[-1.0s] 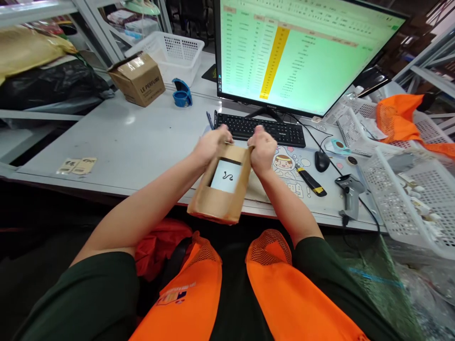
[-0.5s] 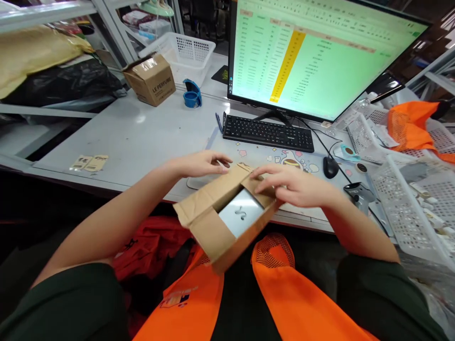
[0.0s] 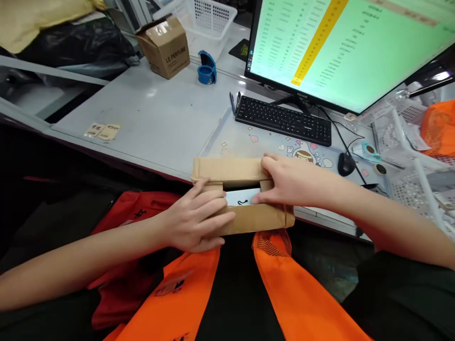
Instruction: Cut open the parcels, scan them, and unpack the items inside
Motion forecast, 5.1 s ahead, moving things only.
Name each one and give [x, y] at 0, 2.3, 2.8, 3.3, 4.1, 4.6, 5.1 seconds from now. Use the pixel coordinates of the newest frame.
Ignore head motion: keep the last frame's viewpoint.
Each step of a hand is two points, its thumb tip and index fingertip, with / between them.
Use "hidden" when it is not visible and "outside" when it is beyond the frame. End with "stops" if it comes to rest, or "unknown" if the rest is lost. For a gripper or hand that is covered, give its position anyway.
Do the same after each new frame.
white Sbeauty product box: [242, 198] hidden hidden [265, 159] [247, 173] hidden hidden
gray barcode scanner: [374, 201] [374, 201] [374, 201] [377, 204] [362, 200] [374, 191] [374, 191]

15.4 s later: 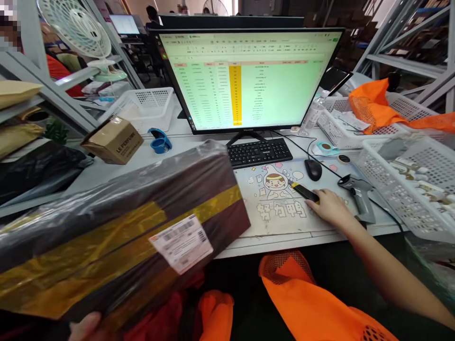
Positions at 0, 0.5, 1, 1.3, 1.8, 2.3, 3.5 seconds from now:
black and yellow utility knife: [305, 192] [334, 172] [265, 203] [399, 206] [302, 207] [331, 204] [322, 197]
gray plastic mailer with yellow tape: hidden hidden [244, 240] [244, 229] [270, 222] [271, 217] [232, 224]
right hand: [303, 196]/[309, 188] [337, 187]/[331, 178] [254, 220]/[237, 212] [399, 225]/[389, 200] [309, 232]/[300, 211] [336, 207]/[334, 195] [306, 237]/[329, 241]

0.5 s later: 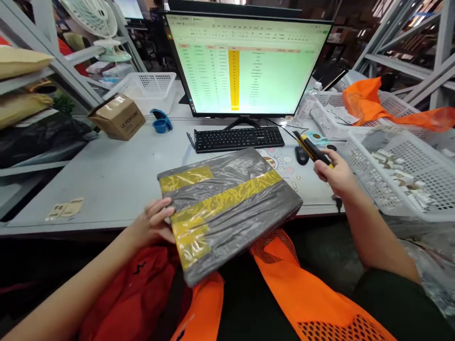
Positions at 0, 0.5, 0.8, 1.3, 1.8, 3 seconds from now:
black and yellow utility knife: [314, 152] [251, 173] [360, 175] [282, 176] [313, 184] [306, 178]
gray plastic mailer with yellow tape: hidden [230, 201] [231, 192] [253, 187] [256, 186] [221, 187]
right hand: [313, 161]/[311, 156] [239, 181]/[226, 175] [356, 187]/[353, 170] [282, 189]/[279, 176] [315, 184]/[316, 175] [283, 199]/[300, 200]

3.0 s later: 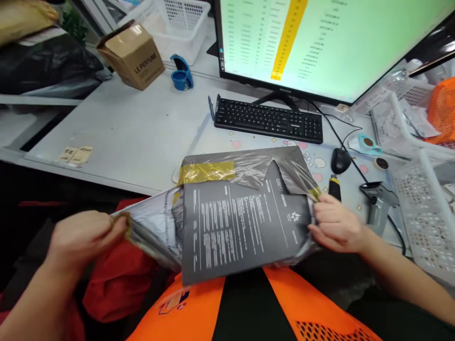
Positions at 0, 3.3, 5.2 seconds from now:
gray plastic mailer with yellow tape: [235, 185] [240, 215] outside
dark gray shoebox base: [242, 223] [308, 246] [181, 149]
right hand: [306, 225]/[331, 237] [321, 226]/[303, 185] [253, 34]/[243, 37]

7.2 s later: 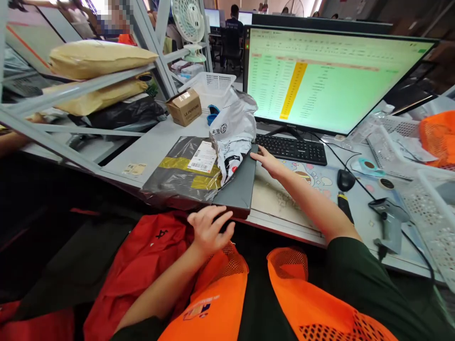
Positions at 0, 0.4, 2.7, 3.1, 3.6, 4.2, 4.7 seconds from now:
gray plastic mailer with yellow tape: [203, 156] [206, 152] hidden [218, 160] stops
dark gray shoebox base: [210, 188] [217, 188] [284, 197] stops
dark gray shoebox lid: [220, 178] [220, 178] hidden [177, 191] [176, 163] stops
small bottle with white cap: hidden hidden [246, 214] [246, 214] [246, 215] [286, 179] [288, 148]
left hand: [230, 214]/[231, 206] [180, 174]/[170, 166] unknown
right hand: [248, 150]/[250, 145] [243, 154]/[249, 155] unknown

